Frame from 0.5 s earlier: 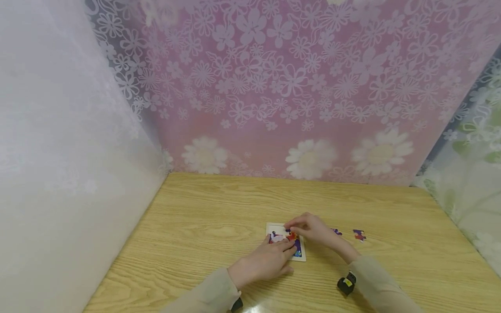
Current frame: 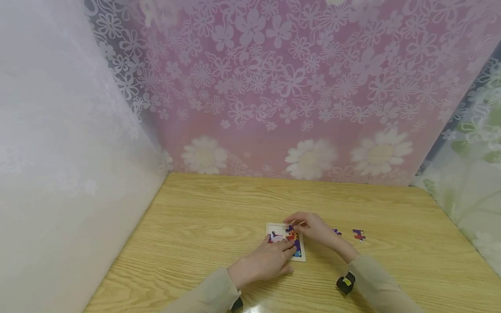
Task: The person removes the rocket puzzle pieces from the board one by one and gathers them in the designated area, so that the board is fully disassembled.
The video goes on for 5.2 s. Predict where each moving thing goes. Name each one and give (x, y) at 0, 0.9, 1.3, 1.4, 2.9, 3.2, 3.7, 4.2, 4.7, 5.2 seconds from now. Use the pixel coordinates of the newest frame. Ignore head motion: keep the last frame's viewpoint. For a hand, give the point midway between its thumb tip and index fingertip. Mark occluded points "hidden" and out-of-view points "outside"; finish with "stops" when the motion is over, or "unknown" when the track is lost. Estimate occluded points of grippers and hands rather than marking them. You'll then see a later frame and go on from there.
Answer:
purple and orange corner puzzle piece: (291, 230) (294, 227) (302, 224) (305, 223) (377, 224) (384, 227) (388, 234) stops
right hand: (294, 224) (301, 220) (308, 217) (311, 216) (382, 216) (388, 219) (390, 226) (388, 229) (389, 221) (374, 212)

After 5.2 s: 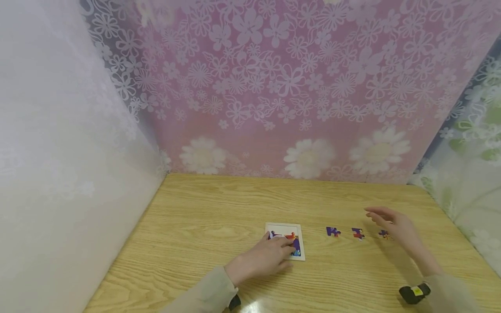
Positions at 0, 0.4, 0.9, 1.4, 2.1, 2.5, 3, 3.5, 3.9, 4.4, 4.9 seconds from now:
purple and white edge puzzle piece: (273, 235) (273, 235) (273, 235) (273, 235) (273, 235) (273, 235) (273, 236) (272, 235) (274, 234) (279, 228) (288, 226)
left hand: (299, 256) (295, 256) (287, 259) unknown
right hand: (373, 211) (350, 209) (321, 209) (298, 215) (280, 226) (278, 227) (277, 227) (276, 226) (276, 227) (283, 217) (293, 216)

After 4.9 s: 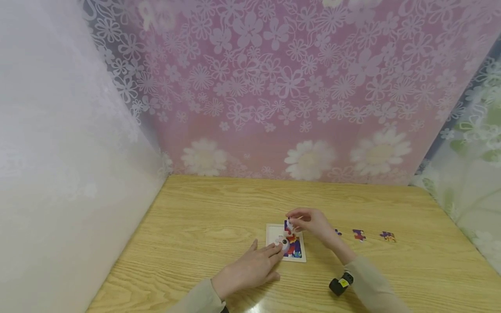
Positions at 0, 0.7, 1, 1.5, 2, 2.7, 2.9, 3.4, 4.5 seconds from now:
purple and white edge puzzle piece: (289, 227) (316, 232) (328, 236) (338, 243) (337, 251) stops
wooden toothpick: (298, 218) (327, 226) (339, 230) (349, 236) (348, 235) (347, 233) hidden hidden hidden
right hand: (293, 217) (320, 224) (331, 228) (340, 239) (340, 246) (338, 230) (334, 226) (312, 220) (290, 230)

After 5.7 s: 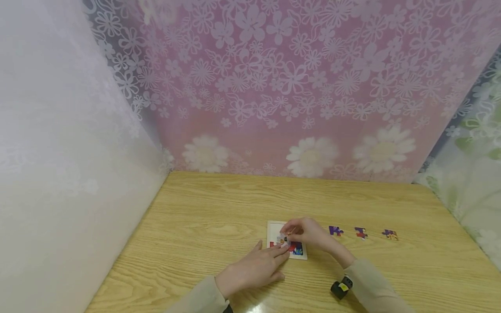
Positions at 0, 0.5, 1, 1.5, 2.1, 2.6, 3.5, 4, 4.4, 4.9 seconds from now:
white center puzzle piece with rocket window: (285, 237) (289, 228) (302, 224) (327, 226) (360, 232) (367, 250) stops
wooden toothpick: hidden (298, 221) (312, 220) (338, 223) (374, 231) (381, 247) hidden hidden hidden hidden
right hand: (289, 234) (293, 221) (307, 219) (331, 221) (365, 227) (371, 244) (370, 243) (358, 224) (335, 220) (310, 220)

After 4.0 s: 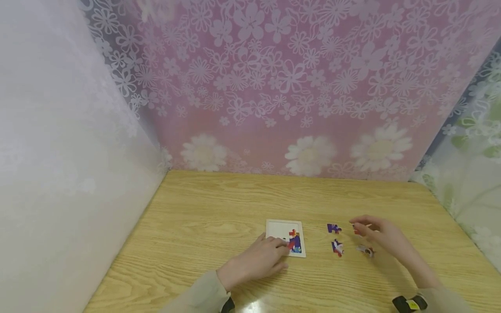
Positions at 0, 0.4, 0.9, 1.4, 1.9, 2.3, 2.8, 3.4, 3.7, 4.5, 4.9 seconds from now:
orange, red and purple edge puzzle piece: (295, 237) (295, 237) (295, 237) (295, 237) (294, 236) (294, 235) (294, 236) (293, 236) (295, 233) (311, 226) (329, 227)
wooden toothpick: hidden hidden hidden hidden hidden hidden (302, 225) (301, 229) (303, 227) (319, 221) (339, 221)
right hand: (356, 222) (333, 218) (308, 218) (299, 224) (298, 225) (299, 223) (297, 227) (297, 231) (299, 227) (315, 219) (333, 219)

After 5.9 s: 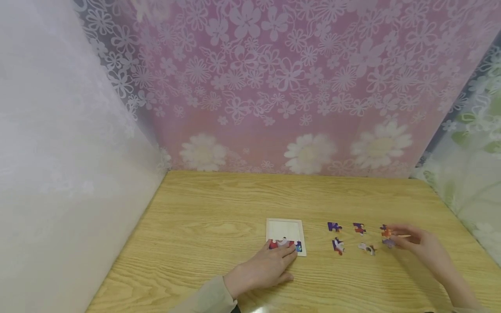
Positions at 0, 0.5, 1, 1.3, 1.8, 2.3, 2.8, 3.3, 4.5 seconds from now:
orange, red and purple edge puzzle piece: (388, 237) (398, 250) stops
wooden toothpick: (402, 236) (415, 248) hidden hidden hidden hidden hidden hidden hidden
right hand: (393, 231) (402, 243) (400, 243) (403, 235) (388, 221) (357, 212) (322, 212) (293, 220) (278, 233)

